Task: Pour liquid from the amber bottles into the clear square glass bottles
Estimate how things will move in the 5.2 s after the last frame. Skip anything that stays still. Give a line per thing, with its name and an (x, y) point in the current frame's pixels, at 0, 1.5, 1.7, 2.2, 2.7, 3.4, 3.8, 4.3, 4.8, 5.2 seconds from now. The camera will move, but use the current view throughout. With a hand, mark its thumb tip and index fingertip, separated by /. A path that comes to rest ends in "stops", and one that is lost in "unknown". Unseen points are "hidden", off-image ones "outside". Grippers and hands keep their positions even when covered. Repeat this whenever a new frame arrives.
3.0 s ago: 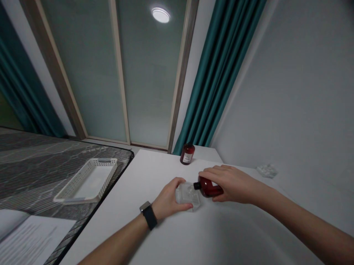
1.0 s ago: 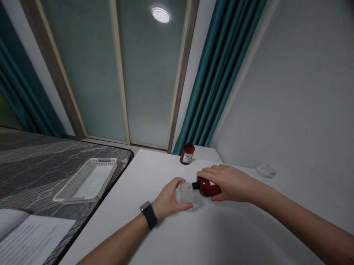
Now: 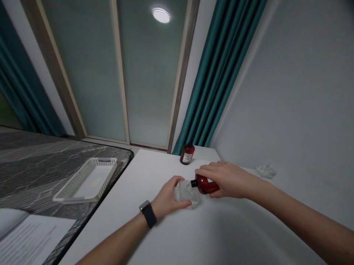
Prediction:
amber bottle with open neck: (206, 183) (206, 182) (205, 181) (207, 187) (207, 188) (205, 186) (205, 187) (203, 176) (205, 177) (197, 175)
left hand: (190, 203)/(186, 183) (189, 207)/(185, 188) (190, 208)/(185, 188) (188, 208)/(186, 187) (188, 207)/(187, 186) (187, 203)/(184, 181) (186, 203)/(184, 183) (179, 179)/(181, 171) (183, 201)/(184, 181) (183, 203)/(184, 181)
right hand: (210, 194)/(199, 179) (207, 195)/(198, 173) (204, 193)/(203, 169) (206, 186)/(210, 171) (206, 187)/(210, 173) (203, 190)/(210, 173) (200, 192)/(208, 174) (202, 184)/(204, 165) (202, 181)/(209, 166) (196, 180)/(202, 163)

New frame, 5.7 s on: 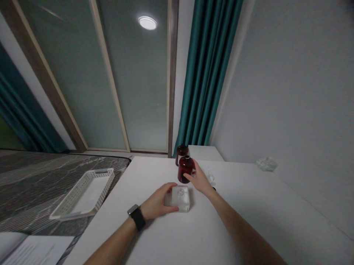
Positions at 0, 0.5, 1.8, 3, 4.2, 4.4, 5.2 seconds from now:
clear pump dispenser top: (211, 177) (211, 177) (214, 181) (183, 186) (177, 180) (176, 179) (189, 173)
left hand: (177, 210)/(178, 187) (177, 209)/(178, 185) (177, 208)/(178, 186) (179, 192)/(181, 179) (172, 183)/(176, 181) (172, 183)/(172, 184) (175, 201)/(177, 184)
right hand: (185, 174)/(190, 158) (211, 174)/(207, 171) (216, 186)/(211, 183) (191, 189)/(186, 185) (181, 185)/(178, 179) (179, 186)/(177, 181) (190, 172)/(190, 170)

